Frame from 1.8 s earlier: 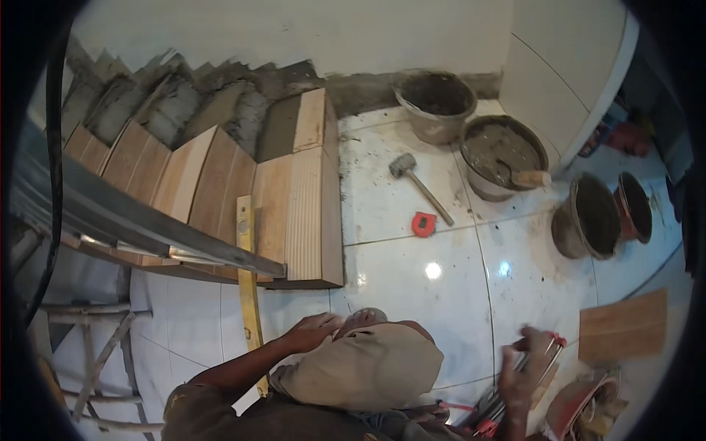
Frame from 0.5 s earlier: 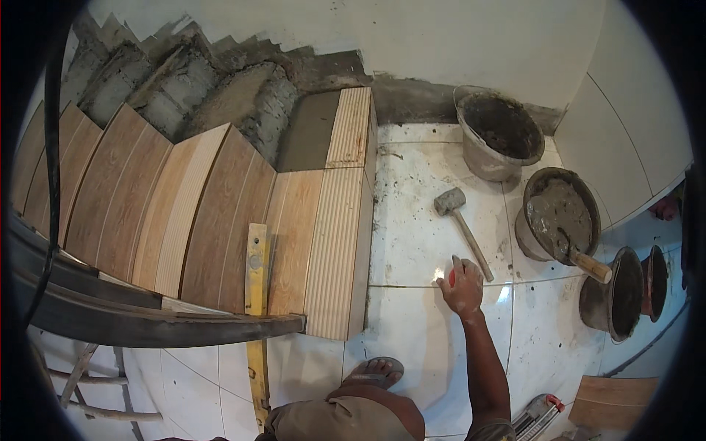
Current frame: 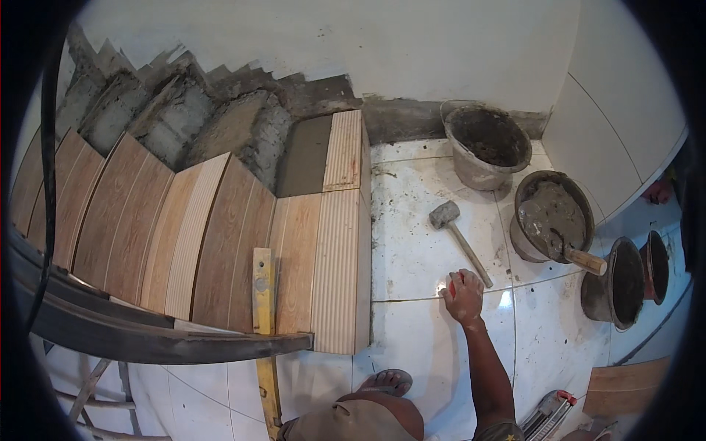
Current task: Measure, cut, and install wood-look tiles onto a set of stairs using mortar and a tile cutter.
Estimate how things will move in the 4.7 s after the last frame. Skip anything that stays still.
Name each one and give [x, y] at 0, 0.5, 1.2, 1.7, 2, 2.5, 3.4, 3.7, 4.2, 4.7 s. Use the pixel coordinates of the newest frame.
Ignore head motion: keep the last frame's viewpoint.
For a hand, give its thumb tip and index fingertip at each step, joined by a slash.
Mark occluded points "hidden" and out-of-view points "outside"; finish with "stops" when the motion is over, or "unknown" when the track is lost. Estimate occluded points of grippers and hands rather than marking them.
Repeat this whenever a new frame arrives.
red tape measure: [452, 287] [456, 289] [455, 299] [419, 343] [436, 344] [436, 338] [504, 317] [498, 234] [427, 181] [423, 177]
left hand: [371, 389]/[378, 389] [289, 424]/[293, 423] [284, 434]/[287, 433] [399, 362]/[403, 352] [428, 356]/[429, 352] [429, 345]/[423, 336] [342, 255]/[350, 261] [387, 279]/[375, 264] [393, 286]/[388, 278] [395, 285]/[391, 276]
right hand: [444, 293]/[454, 274] [448, 298]/[463, 273] [447, 307]/[462, 283] [436, 333]/[427, 318] [447, 333]/[442, 318] [435, 347]/[443, 319] [505, 320]/[515, 329] [492, 235]/[498, 241] [427, 186]/[433, 188] [424, 182]/[431, 182]

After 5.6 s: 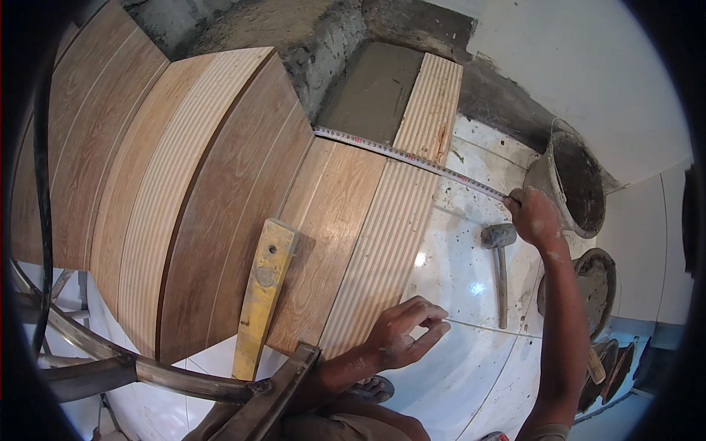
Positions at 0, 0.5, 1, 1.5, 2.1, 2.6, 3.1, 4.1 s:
red tape measure: [516, 203] [509, 359] [413, 406] [392, 388] [398, 393] [397, 386] [398, 368] [415, 361]
large wood-look tile: outside outside outside outside outside [420, 416] [413, 403] [421, 417]
left hand: [442, 326]/[443, 316] [424, 312]/[422, 302] [444, 384]/[431, 400] [420, 368]/[406, 386] [429, 380]/[409, 391] [430, 378]/[414, 385] [427, 376]/[409, 376] [439, 364]/[425, 361]
right hand: [508, 202]/[514, 207] [516, 331]/[503, 333] [521, 423]/[531, 414] outside unknown

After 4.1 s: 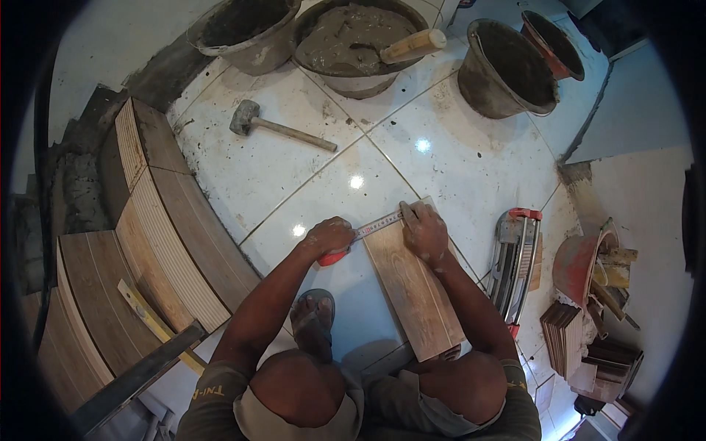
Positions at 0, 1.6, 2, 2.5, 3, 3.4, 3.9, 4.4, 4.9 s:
red tape measure: [333, 252] [333, 254] [333, 253] [335, 255] [336, 255] [337, 257] [336, 257] [334, 258] [328, 301]
left hand: [353, 232]/[345, 243] [355, 230]/[339, 235] [353, 232]/[340, 233] [358, 234]/[340, 230] [356, 231]/[340, 229] [356, 232]/[340, 233] [356, 234]/[340, 236] [355, 235]/[338, 242] [357, 293]/[339, 266]
right hand: [408, 222]/[403, 203] [418, 215]/[420, 207] [419, 215]/[420, 206] [421, 216]/[421, 207] [420, 216]/[420, 206] [417, 213]/[419, 206] [419, 214]/[419, 207] [420, 213]/[421, 207] [430, 287]/[434, 279]

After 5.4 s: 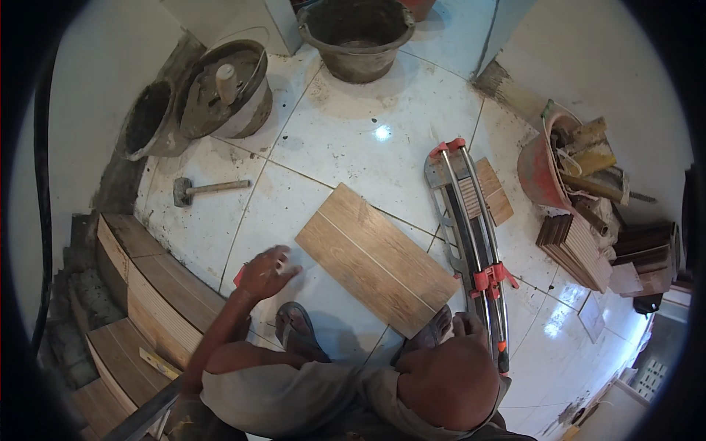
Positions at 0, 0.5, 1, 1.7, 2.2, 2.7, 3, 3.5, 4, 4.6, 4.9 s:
large wood-look tile: [375, 259] [375, 265] [367, 256] [422, 263] [426, 263] [446, 260] [454, 252] [451, 248] [447, 242] [448, 238] [451, 235]
manual tile cutter: [469, 243] [462, 250] [451, 254] [452, 245] stops
small ribbed tile offcut: [470, 198] [470, 198] [470, 198] [469, 195] [511, 192] stops
left hand: [297, 271]/[282, 249] [341, 269]/[344, 288] [315, 246]/[321, 252] [381, 248]/[383, 256] [387, 246]/[386, 257] [416, 242]/[413, 246] [420, 246]/[413, 251] [431, 262]/[424, 260] [430, 270]/[426, 271] [403, 276]/[402, 276] [264, 263]/[238, 260]
right hand: [452, 328]/[461, 317] [486, 337]/[493, 336] [495, 373]/[494, 379] [463, 212]/[478, 182] [488, 234]/[501, 221] [490, 272]/[494, 264] [490, 274]/[490, 268] [492, 281]/[493, 280] [493, 285]/[494, 286] [494, 286]/[494, 286] [494, 270]/[495, 270]

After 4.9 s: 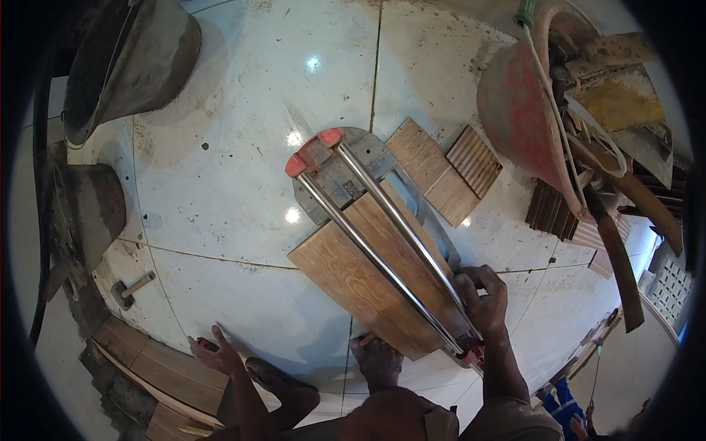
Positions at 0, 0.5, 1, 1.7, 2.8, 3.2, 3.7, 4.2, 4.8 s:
red tape measure: [206, 346] [212, 333] [330, 350] [272, 355] [264, 311] [264, 312] [264, 308] stops
left hand: [212, 329]/[192, 335] [224, 333]/[206, 325] [356, 360]/[330, 320] [273, 324]/[278, 320] [273, 276]/[273, 280] [273, 274]/[273, 282] [280, 270]/[281, 278] [289, 260]/[284, 277] [282, 260]/[278, 274]
right hand: [463, 279]/[465, 275] [442, 292]/[446, 283] [346, 354]/[347, 337] [364, 286]/[369, 265] [386, 218]/[382, 199] [386, 216]/[384, 198] [390, 206]/[387, 196] [394, 205]/[391, 195] [386, 218]/[384, 201]

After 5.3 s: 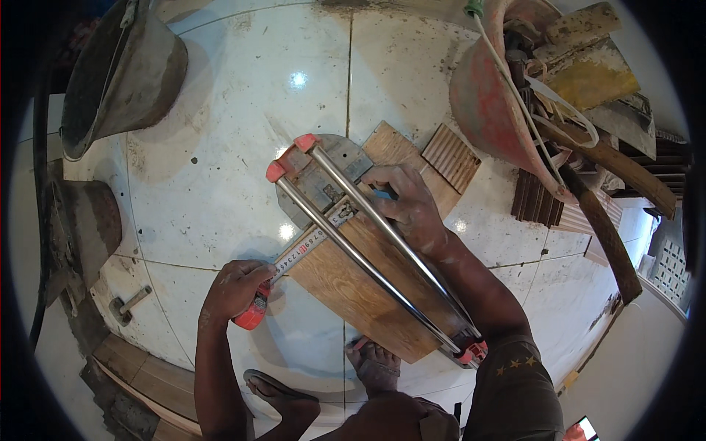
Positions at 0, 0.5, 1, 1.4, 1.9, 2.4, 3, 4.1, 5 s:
red tape measure: [253, 309] [252, 323] [224, 312] [220, 318] stops
manual tile cutter: [377, 251] [377, 251] [377, 251] [377, 251] [377, 251] [377, 251] [377, 251] [377, 251] [421, 284]
left hand: [269, 269]/[267, 284] [253, 290]/[253, 301] [229, 295]/[210, 287] [294, 252]/[292, 250] [292, 256]/[291, 239] [285, 258]/[286, 240] [296, 255]/[298, 232] [294, 241]/[299, 220] [279, 232]/[291, 214]
right hand: [368, 219]/[365, 203] [390, 219]/[392, 195] [415, 376]/[419, 371] [426, 345]/[422, 357] [423, 346]/[421, 356] [420, 349]/[419, 356] [420, 347]/[420, 355] [422, 333]/[415, 344] [476, 365]/[477, 364]

